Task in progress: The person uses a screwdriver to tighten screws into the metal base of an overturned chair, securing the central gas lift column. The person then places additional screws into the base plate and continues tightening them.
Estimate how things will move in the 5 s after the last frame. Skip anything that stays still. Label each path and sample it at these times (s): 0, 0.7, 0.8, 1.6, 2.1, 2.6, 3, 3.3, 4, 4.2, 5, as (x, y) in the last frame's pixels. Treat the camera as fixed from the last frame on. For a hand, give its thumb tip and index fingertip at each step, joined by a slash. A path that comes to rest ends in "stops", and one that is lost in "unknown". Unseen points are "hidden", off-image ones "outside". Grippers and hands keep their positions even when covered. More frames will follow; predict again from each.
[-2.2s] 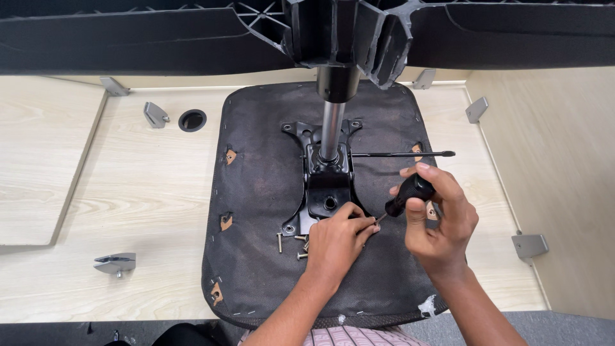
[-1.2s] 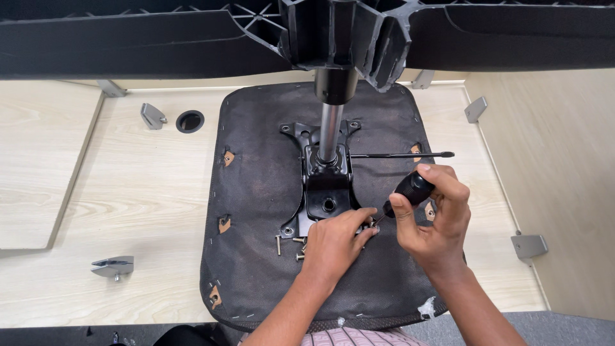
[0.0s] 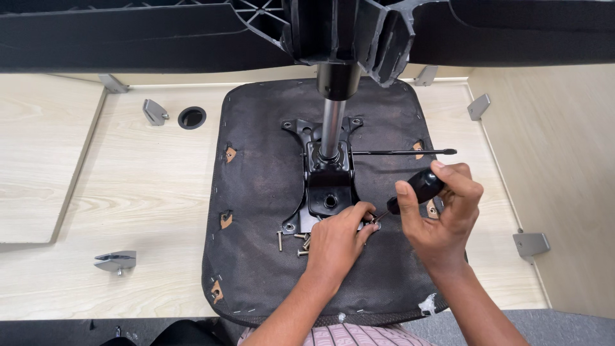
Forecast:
black-handled screwdriver: (409, 194) (430, 186) (432, 184) (421, 191) (422, 190) (425, 190) (426, 190) (426, 190) (428, 192) (428, 192) (421, 206)
left hand: (377, 227)/(369, 211) (377, 227)/(375, 211) (378, 227)/(375, 212) (384, 229)/(372, 225) (380, 223)/(369, 220) (382, 224)/(368, 217) (384, 231)/(376, 220) (386, 225)/(373, 219) (385, 228)/(373, 221) (382, 226)/(372, 220) (355, 210)/(347, 205)
right hand: (401, 182)/(438, 169) (438, 158)/(476, 152) (444, 154)/(481, 149) (428, 163)/(460, 154) (434, 161)/(466, 153) (438, 160)/(471, 153) (441, 160)/(474, 153) (441, 161)/(473, 154) (441, 162)/(473, 155) (440, 162)/(472, 155) (436, 153)/(426, 147)

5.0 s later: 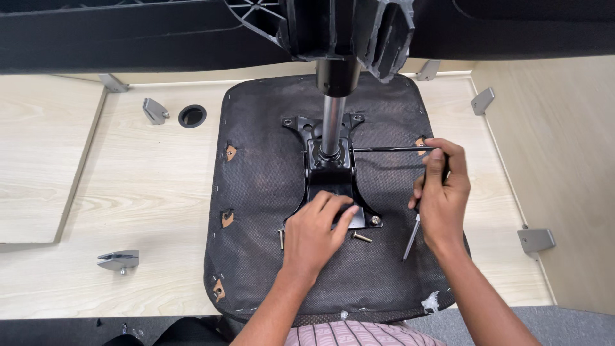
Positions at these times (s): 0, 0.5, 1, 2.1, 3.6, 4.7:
black-handled screwdriver: (420, 205) (397, 203) (402, 206) (394, 207) (397, 189) (394, 190)
left hand: (354, 208)/(346, 203) (349, 223)/(316, 170) (347, 216)/(323, 172) (379, 228)/(367, 218) (383, 229)/(381, 215) (381, 226)/(379, 213)
right hand: (435, 151)/(425, 145) (370, 178)/(371, 162) (373, 175)/(371, 155) (360, 195)/(360, 171) (413, 144)/(404, 130) (400, 171)/(406, 149)

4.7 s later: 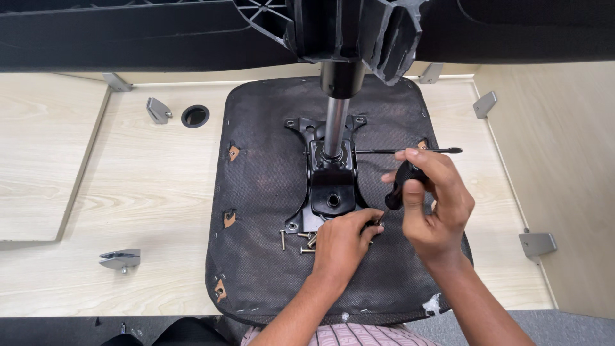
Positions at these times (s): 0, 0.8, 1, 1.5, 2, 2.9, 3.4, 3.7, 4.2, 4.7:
black-handled screwdriver: (398, 192) (403, 198) (406, 198) (431, 197) (429, 193) stops
metal screw: (380, 223) (378, 221) (378, 222) (381, 222) hidden hidden hidden (364, 211) hidden hidden
left hand: (383, 227)/(380, 215) (383, 229)/(377, 214) (381, 227)/(377, 213) (386, 228)/(370, 219) (386, 221)/(373, 216) (385, 220)/(370, 224) (383, 177)/(371, 188) (376, 212)/(364, 213) (376, 221)/(382, 211) (380, 222)/(379, 216)
right hand: (404, 173)/(410, 152) (397, 180)/(416, 164) (411, 183)/(425, 163) (457, 173)/(462, 159) (456, 168)/(461, 156) (458, 166)/(460, 154) (453, 171)/(458, 154) (453, 166)/(457, 154) (459, 164)/(463, 153) (462, 163)/(465, 153)

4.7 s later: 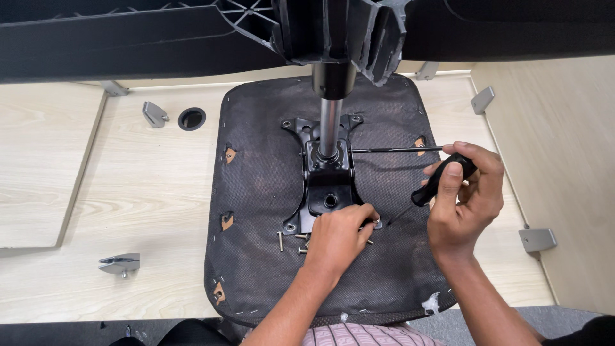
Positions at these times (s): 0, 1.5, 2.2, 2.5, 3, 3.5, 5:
black-handled screwdriver: (426, 191) (409, 190) (397, 193) stops
left hand: (375, 222)/(374, 216) (378, 227)/(377, 216) (376, 227)/(372, 208) (376, 227)/(373, 209) (372, 227)/(368, 209) (356, 219)/(364, 207) (359, 221)/(365, 212)
right hand: (454, 162)/(457, 152) (422, 165)/(433, 147) (406, 170)/(421, 153) (391, 169)/(412, 151) (405, 168)/(417, 151) (422, 177)/(423, 156) (408, 172)/(420, 158)

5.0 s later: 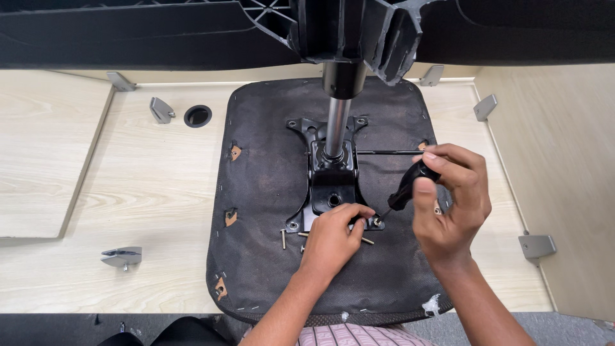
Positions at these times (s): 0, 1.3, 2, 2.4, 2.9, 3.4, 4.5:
right hand: (416, 171)/(429, 158) (431, 177)/(425, 157) (417, 172)/(435, 162) (414, 170)/(426, 156) (427, 169)/(433, 154) (438, 176)/(430, 157) (436, 175)/(426, 158)

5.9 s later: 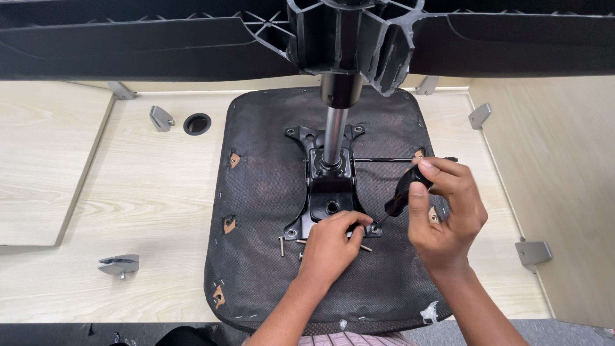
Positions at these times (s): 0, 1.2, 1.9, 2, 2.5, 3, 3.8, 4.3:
right hand: (415, 177)/(422, 164) (430, 185)/(422, 165) (405, 181)/(426, 167) (405, 185)/(420, 168) (422, 185)/(421, 165) (424, 187)/(417, 162) (400, 178)/(412, 163) (401, 180)/(412, 161)

